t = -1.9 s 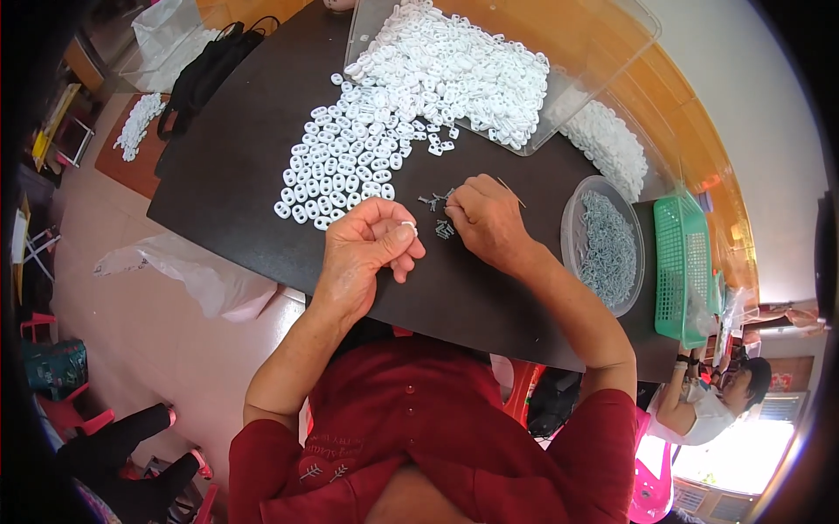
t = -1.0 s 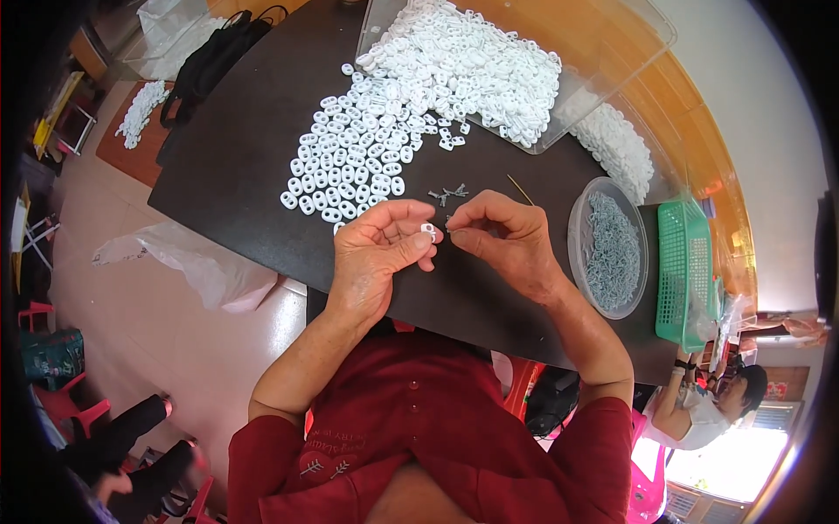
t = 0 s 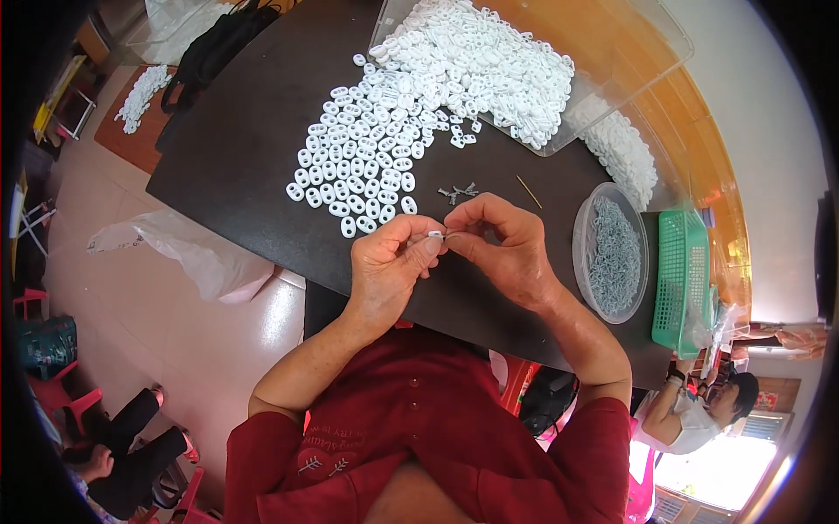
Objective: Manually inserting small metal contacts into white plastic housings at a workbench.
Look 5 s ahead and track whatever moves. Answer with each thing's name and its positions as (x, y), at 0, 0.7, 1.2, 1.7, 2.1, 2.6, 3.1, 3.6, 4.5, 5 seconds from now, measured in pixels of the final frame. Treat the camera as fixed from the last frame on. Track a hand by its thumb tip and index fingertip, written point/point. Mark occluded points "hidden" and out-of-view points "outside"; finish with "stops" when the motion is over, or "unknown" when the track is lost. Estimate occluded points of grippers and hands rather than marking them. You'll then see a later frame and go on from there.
small white plastic insert: (434, 234) (430, 231) (430, 236) (427, 230) (428, 231) (429, 232) (427, 232) (417, 223) (424, 227) (432, 237)
small metal spring: (446, 236) (440, 234) (440, 231) (440, 227) (440, 230) (441, 233) (440, 231) (430, 220) (433, 230) (444, 236)
white oval two-hole housing: hidden hidden hidden hidden hidden hidden (463, 152) (447, 220) (444, 232) (454, 225)
right hand: (452, 239)/(454, 228) (447, 237)/(446, 224) (441, 237)/(441, 225) (486, 132)/(483, 125) (483, 115)/(478, 107) (473, 129)/(473, 122) (469, 159)/(466, 147) (455, 221)/(447, 208) (455, 242)/(451, 225) (463, 227)/(457, 213)

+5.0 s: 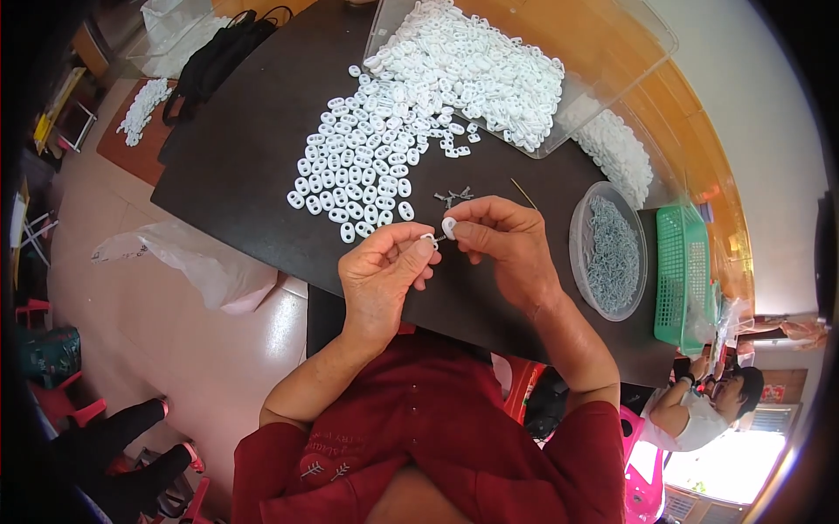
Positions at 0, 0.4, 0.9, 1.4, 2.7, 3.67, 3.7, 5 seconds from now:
small white plastic insert: (429, 240) (431, 241) (432, 239) (441, 245) (478, 292) (500, 300) (500, 294) (499, 311)
white oval two-hole housing: (450, 228) (451, 226) (447, 230) (447, 239) (484, 285) (505, 291) (505, 284) (504, 298)
left hand: (425, 242)/(430, 230) (430, 243)/(432, 233) (436, 246)/(435, 235) (443, 249)/(441, 226) (474, 294)/(479, 263) (491, 299)/(498, 267) (491, 293)/(497, 262) (495, 306)/(507, 275)
right hand: (458, 230)/(452, 216) (462, 225)/(454, 213) (457, 231)/(451, 218) (459, 238)/(455, 230) (484, 301)/(493, 281) (496, 303)/(518, 278) (495, 298)/(517, 272) (513, 306)/(516, 289)

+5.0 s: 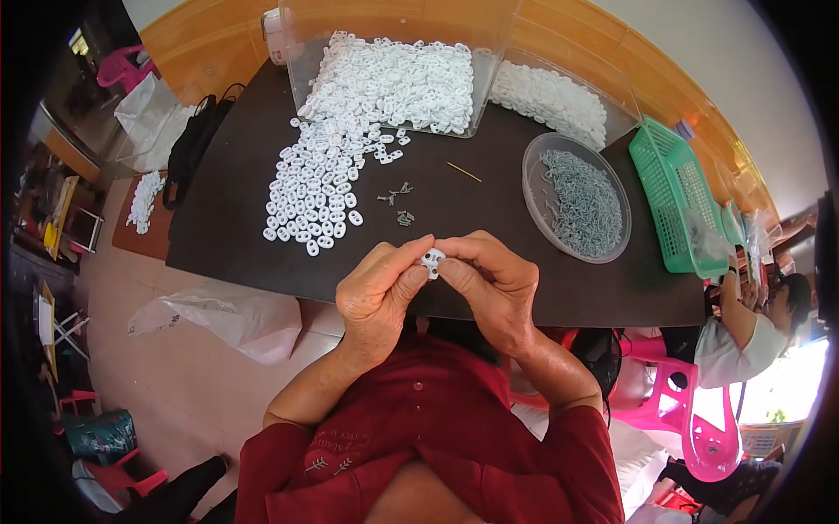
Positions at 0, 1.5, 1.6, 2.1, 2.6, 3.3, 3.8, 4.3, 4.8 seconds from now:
small white plastic insert: (433, 272) (417, 258) (418, 259) (419, 253) (419, 248) (415, 248) stops
white oval two-hole housing: (433, 259) (417, 248) (417, 248) (417, 243) (417, 237) stops
left hand: (428, 269)/(428, 238) (408, 258)/(406, 230) (409, 259)/(407, 231) (411, 251)/(407, 229) (409, 245)/(407, 224) (405, 243)/(403, 223) (400, 238)/(403, 221) (405, 247)/(406, 227) (403, 244)/(405, 224)
right hand: (446, 265)/(441, 248) (417, 264)/(422, 230) (422, 260)/(424, 230) (437, 241)/(430, 226) (432, 238)/(427, 225) (432, 239)/(427, 226) (417, 252)/(421, 225) stops

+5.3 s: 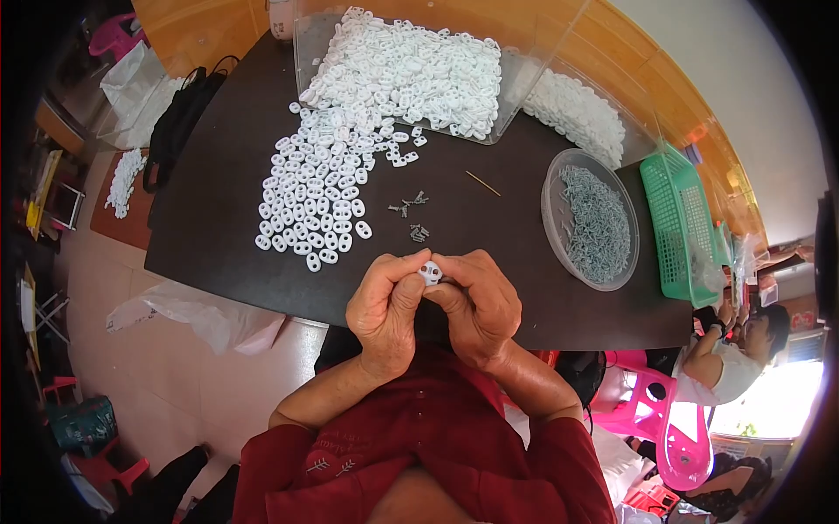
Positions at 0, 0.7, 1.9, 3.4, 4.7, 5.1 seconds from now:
left hand: (421, 279)/(425, 257) (416, 281)/(423, 263) (425, 272)/(429, 246) (383, 229)/(388, 210) (372, 224)/(374, 211) (382, 167)/(386, 157)
right hand: (427, 284)/(441, 260) (426, 284)/(439, 265) (450, 270)/(454, 255) (429, 149)/(426, 145) (456, 202)/(464, 200) (433, 190)/(429, 183)

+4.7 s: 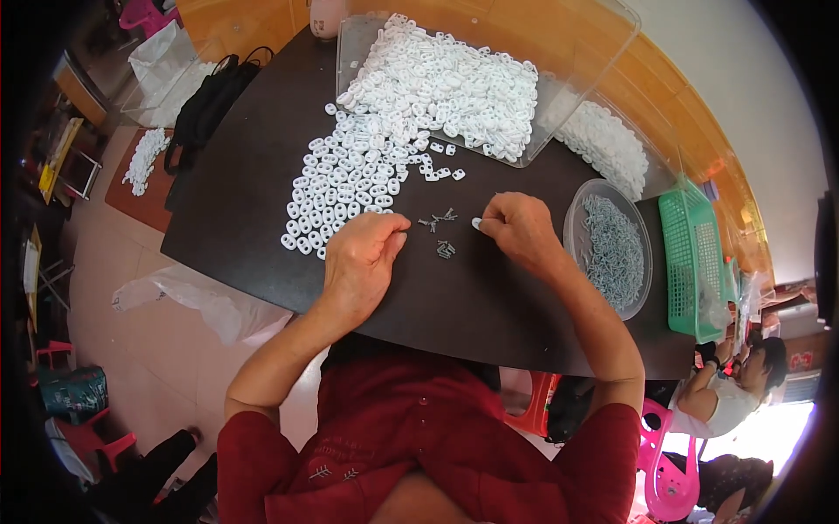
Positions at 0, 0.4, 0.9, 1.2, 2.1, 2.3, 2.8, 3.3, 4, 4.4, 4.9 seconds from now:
small white plastic insert: (459, 174) (459, 174) hidden hidden (419, 226) (419, 226) (426, 237) (419, 233) (414, 234) stops
small metal spring: hidden hidden hidden hidden (445, 228) (438, 234) (433, 234) (427, 235) (424, 235) stops
left hand: (400, 236)/(403, 223) (414, 180)/(420, 170) (457, 167)/(458, 167) (459, 169)/(457, 168) (415, 221)/(418, 220) (415, 225)/(420, 221) (422, 235)/(426, 231) (414, 234)/(422, 234) (411, 233)/(420, 235) (411, 234)/(419, 236) (410, 233)/(419, 227)
right hand: (481, 221)/(489, 219) (459, 207)/(457, 200) (471, 209)/(472, 206) (476, 211)/(477, 207) (458, 227)/(460, 224) (447, 237)/(448, 226) (441, 238)/(439, 229) (435, 241)/(432, 229) (432, 239)/(431, 229) (427, 239)/(428, 229) (424, 236)/(425, 223)

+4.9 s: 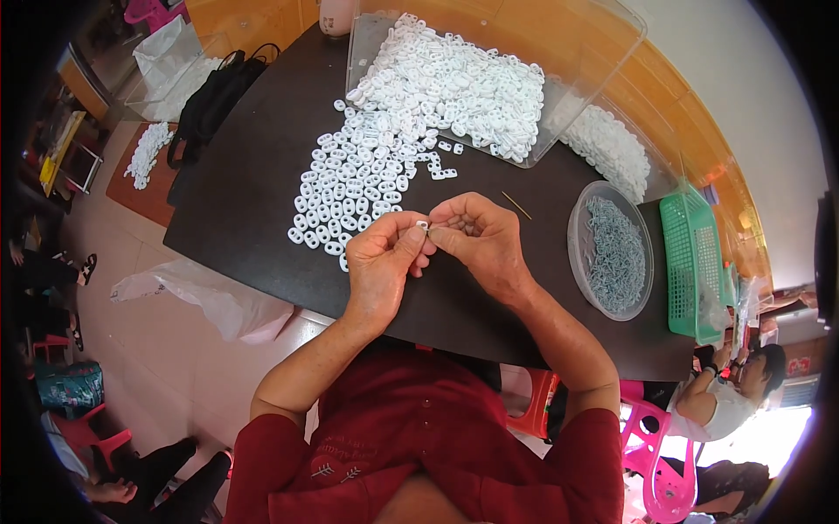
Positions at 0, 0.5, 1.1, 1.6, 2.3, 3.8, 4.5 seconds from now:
white oval two-hole housing: (494, 230) (494, 230) (494, 230) (494, 230) (499, 242) (482, 251) (474, 248)
small white plastic insert: (422, 225) (423, 234) (417, 230) (425, 236) (437, 244) (450, 248) (446, 249)
small metal spring: (429, 227) hidden hidden hidden (449, 246) (461, 250) (456, 251)
right hand: (434, 232)/(435, 219) (433, 235)/(433, 221) (431, 232)/(432, 224) (509, 235)/(507, 224) (499, 243)/(508, 240) (479, 251)/(475, 236) (476, 249)/(469, 234)

